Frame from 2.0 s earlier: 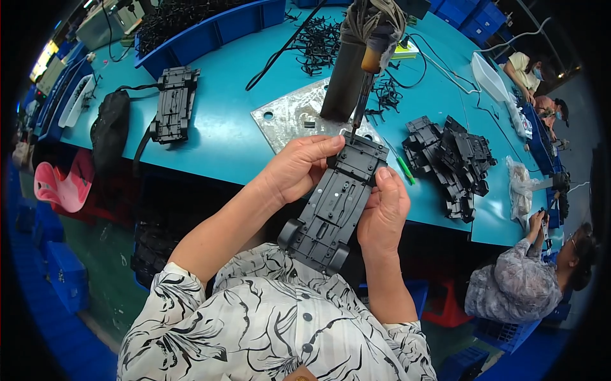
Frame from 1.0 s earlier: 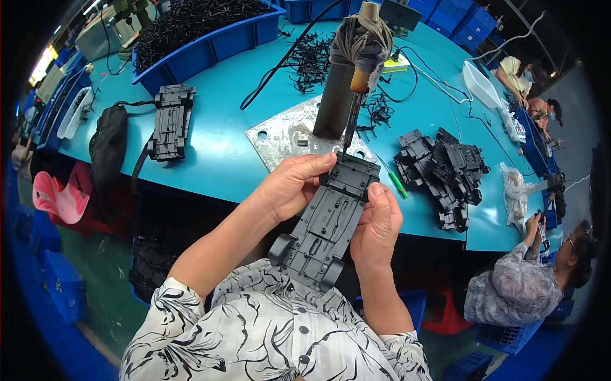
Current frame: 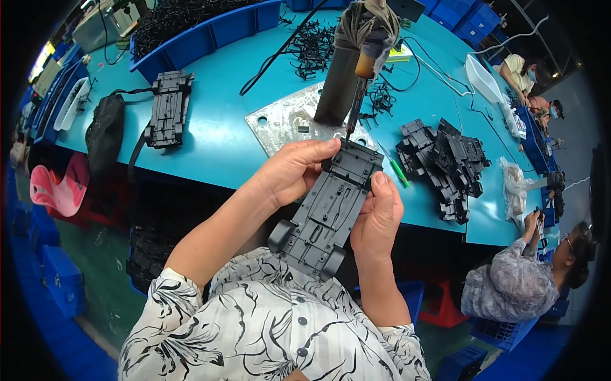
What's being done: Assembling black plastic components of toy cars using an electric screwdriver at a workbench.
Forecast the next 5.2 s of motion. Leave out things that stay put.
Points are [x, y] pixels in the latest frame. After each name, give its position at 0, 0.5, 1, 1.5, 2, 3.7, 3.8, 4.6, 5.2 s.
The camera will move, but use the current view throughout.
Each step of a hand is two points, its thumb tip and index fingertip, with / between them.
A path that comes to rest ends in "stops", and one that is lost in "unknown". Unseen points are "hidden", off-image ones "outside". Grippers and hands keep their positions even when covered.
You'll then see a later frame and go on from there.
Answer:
black plastic toy car chassis: [327, 208] [328, 209] [325, 205] [325, 205] [330, 206] [296, 217] [292, 219] [191, 113] [190, 109]
left hand: [335, 138]/[344, 149] [327, 142]/[336, 151] [313, 138]/[320, 148] [309, 136]/[317, 145] [311, 135]/[319, 146] [295, 169]/[296, 172] [295, 172]/[295, 175] [193, 67]/[191, 78] [180, 79]/[174, 76]
right hand: [380, 174]/[369, 167] [375, 173]/[362, 169] [367, 164]/[347, 161] [366, 158]/[344, 161] [369, 159]/[348, 162] [329, 182]/[325, 177] [327, 183]/[323, 180] [405, 157]/[399, 153] [435, 113]/[433, 109]

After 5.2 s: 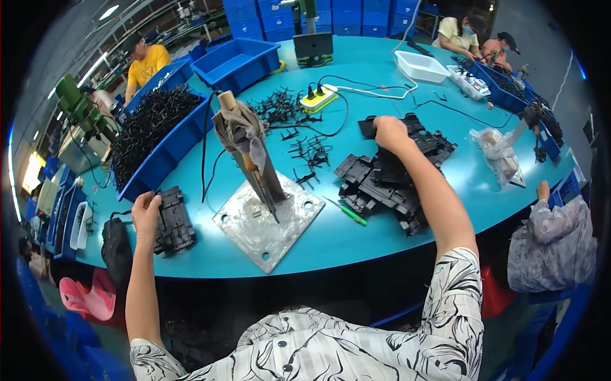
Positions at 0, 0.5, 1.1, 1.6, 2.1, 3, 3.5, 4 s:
black plastic toy car chassis: [391, 125] [411, 82] [328, 262] [278, 289] [266, 266] [239, 270] [240, 270] [235, 269]
small thin black plastic part: hidden hidden hidden hidden hidden [308, 162] [319, 164] [316, 221]
left hand: [157, 199]/[152, 196] [209, 244]/[208, 236] [308, 288]/[319, 279] [249, 300]/[259, 300] [199, 259]/[232, 254] [242, 280]/[251, 279] [243, 281]/[252, 277] [238, 280]/[246, 274]
right hand: [380, 132]/[378, 130] [432, 88]/[429, 86] [354, 223]/[352, 225] [307, 238]/[306, 232] [311, 254]/[310, 260] [316, 159]/[309, 153] [324, 163]/[326, 158] [337, 228]/[333, 225]

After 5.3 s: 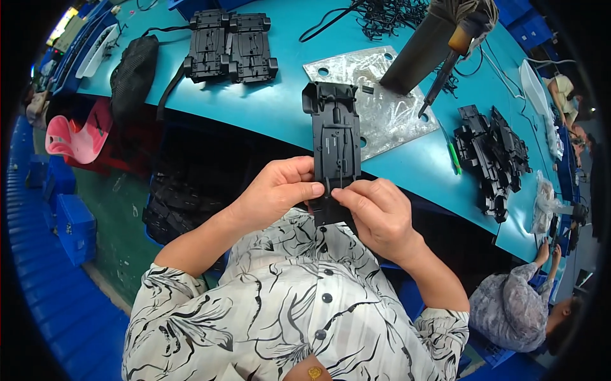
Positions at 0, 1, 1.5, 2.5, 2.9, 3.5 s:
black plastic toy car chassis: [335, 152] [331, 155] [331, 163] [348, 167] [341, 167] [338, 166]
small thin black plastic part: [330, 190] [335, 198] [326, 206] [317, 201] stops
left hand: [321, 191]/[337, 173] [314, 196]/[327, 184] [314, 191]/[323, 183] [309, 201]/[303, 191] [308, 199]/[305, 204] [304, 190]/[299, 184]
right hand: [357, 205]/[340, 193] [344, 198]/[343, 204] [335, 209]/[342, 197] [335, 199]/[337, 193] [331, 199]/[333, 198] [333, 194]/[331, 195]

